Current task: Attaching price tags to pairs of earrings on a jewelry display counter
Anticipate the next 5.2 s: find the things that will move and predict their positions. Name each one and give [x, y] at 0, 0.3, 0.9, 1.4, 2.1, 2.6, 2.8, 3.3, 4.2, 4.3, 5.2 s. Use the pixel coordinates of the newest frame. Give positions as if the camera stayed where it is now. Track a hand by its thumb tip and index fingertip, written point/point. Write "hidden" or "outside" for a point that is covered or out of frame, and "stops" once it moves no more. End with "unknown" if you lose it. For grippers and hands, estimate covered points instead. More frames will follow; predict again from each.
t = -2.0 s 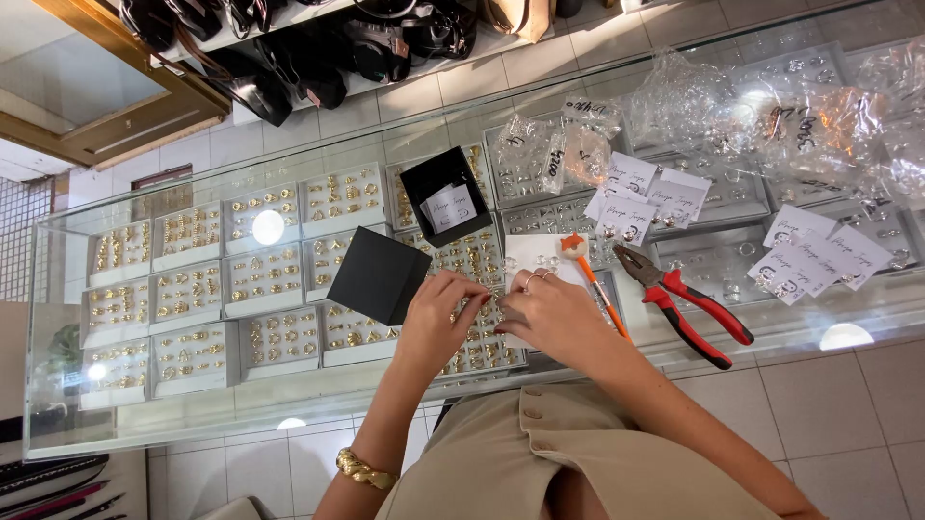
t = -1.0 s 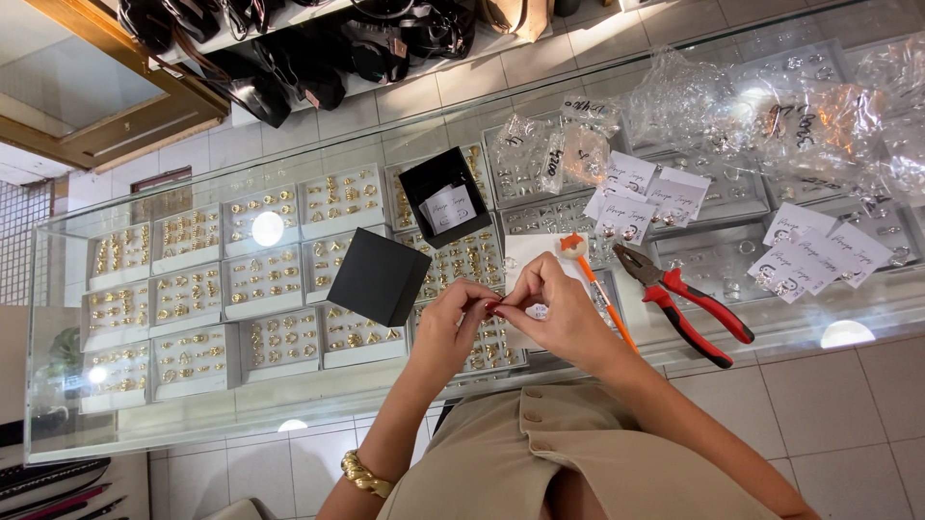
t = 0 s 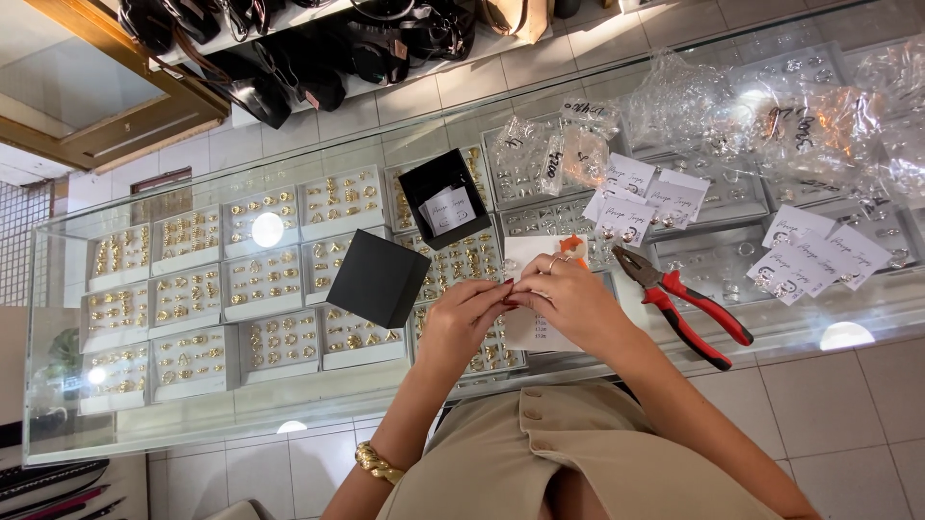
left hand: [505, 299]/[510, 289] [502, 302]/[509, 297] [499, 301]/[505, 297] [498, 297]/[495, 296] [514, 307]/[521, 306] [518, 311]/[521, 312] [516, 309]/[523, 310] [506, 298]/[503, 298] [516, 292]/[526, 285] [517, 292]/[527, 284] [526, 298]/[530, 296]
right hand: [513, 296]/[520, 299] [515, 306]/[517, 304] [515, 311]/[526, 313] [557, 307]/[559, 298] [532, 315]/[530, 313] [534, 315]/[539, 319] [530, 321]/[537, 323] [547, 284]/[549, 275] [536, 292]/[532, 283] [537, 294]/[536, 291] [535, 308]/[544, 308]

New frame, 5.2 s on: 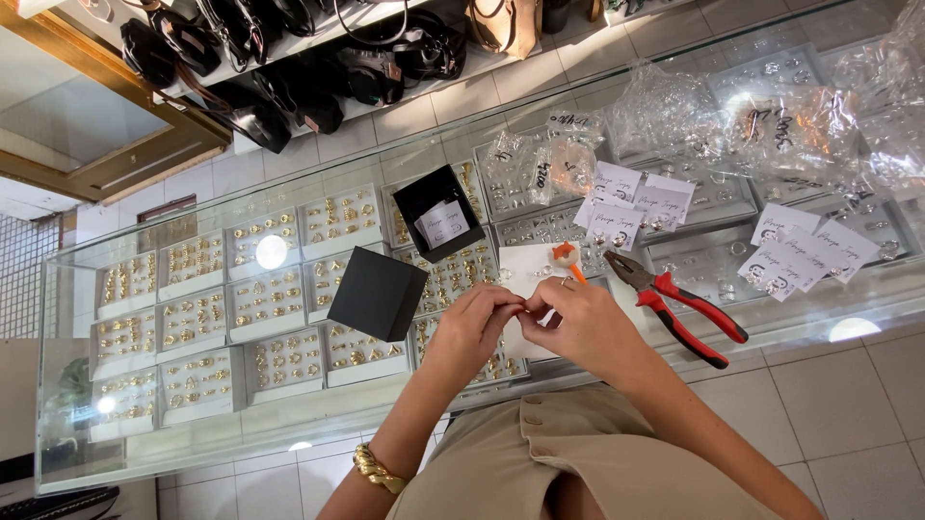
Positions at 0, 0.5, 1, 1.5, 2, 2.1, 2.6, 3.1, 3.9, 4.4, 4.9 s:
left hand: [517, 305]/[521, 303] [504, 298]/[507, 297] [520, 317]/[512, 305] [509, 297]/[512, 288] [496, 289]/[505, 289] [506, 291]/[504, 290] [520, 313]/[503, 296] [516, 292]/[521, 277] [510, 298]/[513, 289] [494, 281]/[497, 285] [517, 301]/[513, 292]
right hand: [527, 314]/[536, 314] [534, 305]/[533, 277] [541, 279]/[541, 276] [520, 296]/[520, 298] [525, 296]/[516, 292] [560, 265]/[550, 257] [546, 275]/[549, 279] [520, 281]/[525, 285] [525, 300]/[525, 303] [537, 292]/[529, 271] [553, 283]/[549, 284]

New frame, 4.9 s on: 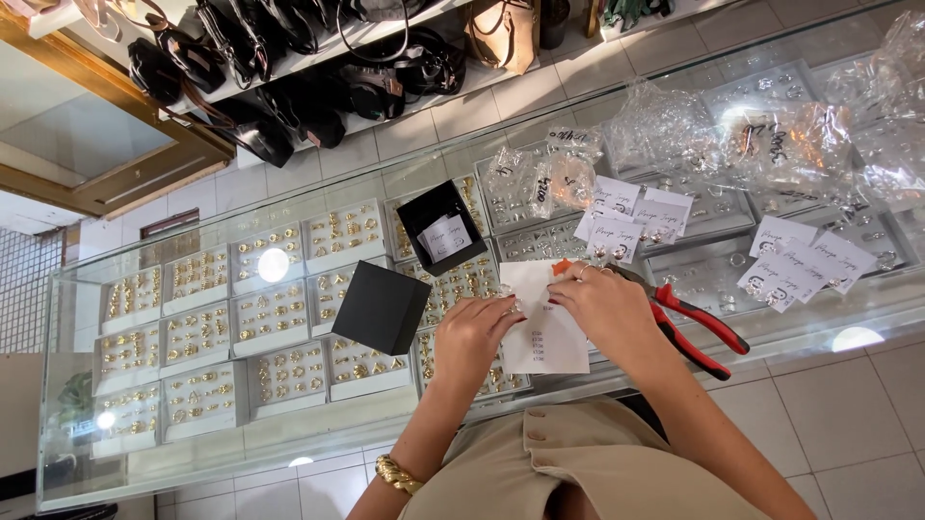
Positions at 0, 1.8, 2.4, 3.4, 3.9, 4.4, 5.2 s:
white earring display card: hidden hidden hidden [445, 233] [478, 255] [533, 290] [416, 282]
small silver hoop earring: hidden hidden [537, 290] [531, 282] [545, 283] [537, 294] [524, 310]
left hand: [519, 314]/[515, 306] [517, 301]/[521, 297] [489, 294]/[490, 288] [430, 237]/[427, 231] [458, 253]/[452, 245] [511, 286]/[504, 258] [405, 292]/[390, 263]
right hand: [555, 297]/[551, 298] [551, 288]/[549, 292] [543, 296]/[541, 289] [540, 289]/[539, 284] [558, 279]/[547, 274] [553, 297]/[553, 289] [492, 351]/[493, 333]

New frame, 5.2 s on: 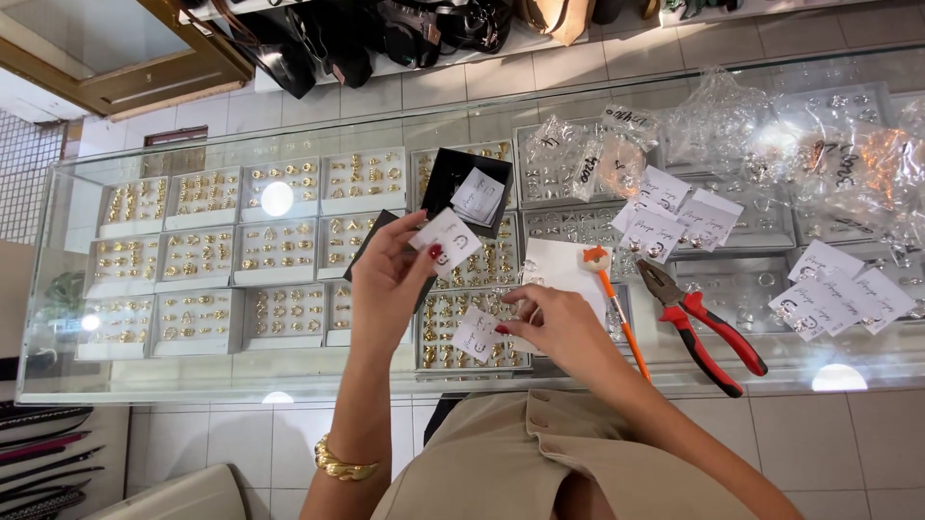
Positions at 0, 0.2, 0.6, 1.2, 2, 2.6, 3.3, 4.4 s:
white earring display card: [445, 241] [484, 252] [555, 261] [561, 264] [562, 265] [571, 278] [576, 282] [556, 273]
small silver hoop earring: [550, 291] [546, 295] [555, 282] [561, 288] [569, 295] [577, 305] [577, 309] [546, 292]
left hand: [432, 250]/[420, 216] [470, 262]/[456, 238] [540, 276]/[532, 262] [550, 296]/[509, 230] [550, 299]/[465, 219] [556, 315]/[471, 225] [554, 306]/[539, 270] [533, 294]/[526, 291]
right hand: [506, 326]/[509, 308] [544, 306]/[552, 291] [565, 290]/[568, 272] [566, 291]/[573, 277] [567, 299]/[573, 285] [575, 301]/[584, 297] [569, 307]/[588, 302] [557, 292]/[565, 293]

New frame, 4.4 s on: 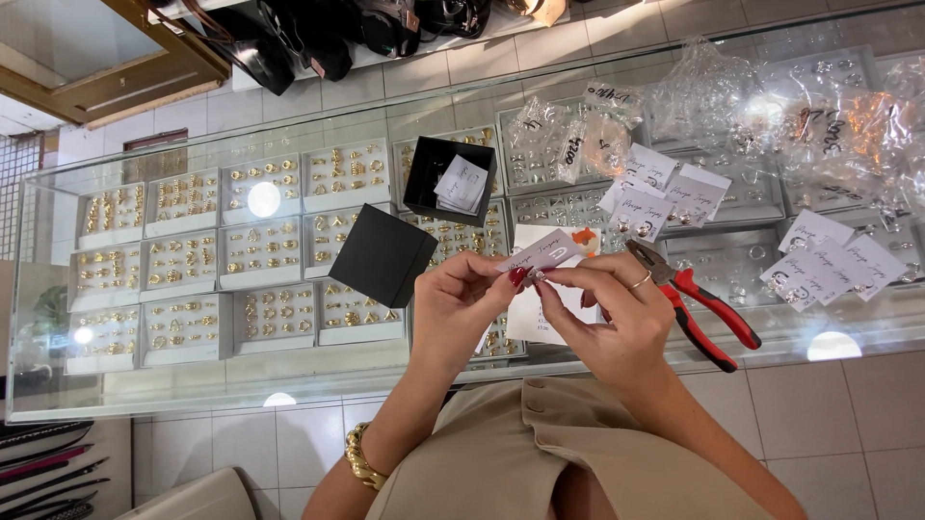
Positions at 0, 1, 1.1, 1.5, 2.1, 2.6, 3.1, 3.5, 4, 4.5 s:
white earring display card: [541, 256] [502, 238] [487, 229] [477, 227] [488, 231] [499, 243] [509, 250] [513, 255] [523, 265] [509, 274]
small silver hoop earring: [530, 276] [501, 258] hidden hidden hidden hidden hidden hidden hidden hidden
small silver hoop earring: hidden hidden hidden hidden hidden [545, 247] [532, 250] [529, 267] [542, 256] [537, 266]
left hand: [519, 279]/[511, 276] [492, 244]/[493, 237] [477, 238]/[475, 227] [461, 240]/[432, 190] [480, 241]/[474, 219] [497, 242]/[487, 246] [510, 249]/[495, 257] [522, 261]/[502, 260] [546, 273]/[492, 237] [529, 272]/[471, 238]
right hand: [542, 275]/[549, 276] [570, 241]/[564, 229] [563, 250]/[553, 240] [529, 254]/[523, 243] [524, 254]/[523, 252] [559, 248]/[551, 235] [543, 256]/[546, 242] [547, 255]/[545, 247] [547, 260]/[549, 244] [547, 271]/[544, 256]

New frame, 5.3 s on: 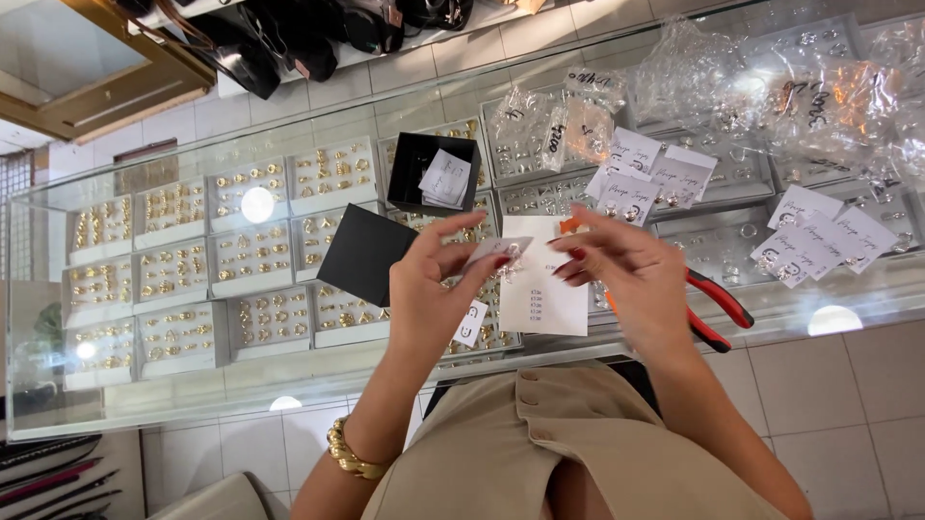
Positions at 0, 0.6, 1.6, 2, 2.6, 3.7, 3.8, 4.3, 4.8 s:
white earring display card: [499, 254] [523, 218] [533, 215] [533, 227] [545, 251] [550, 262] [552, 262] [551, 264] [554, 257]
white price label sheet: [543, 279] [541, 288] [545, 286] [561, 308] stops
small silver hoop earring: hidden hidden hidden [532, 251] [546, 280] [555, 290] [555, 289] hidden hidden
small silver hoop earring: hidden hidden hidden [548, 222] [568, 250] [576, 261] [577, 260] hidden hidden
left hand: [493, 263]/[471, 228] [532, 288]/[518, 208] [544, 280]/[530, 203] [520, 252]/[529, 202] [526, 277]/[535, 226] [540, 284]/[551, 232] [539, 282]/[551, 231] [534, 286]/[567, 244] [522, 276]/[561, 239]
right hand: [575, 248]/[575, 215] [557, 275]/[555, 258] [580, 253]/[583, 245] [592, 256]/[586, 241] [573, 272]/[626, 253] [584, 275]/[664, 257] [607, 264]/[679, 245] [584, 269]/[601, 229] [579, 273]/[596, 231]

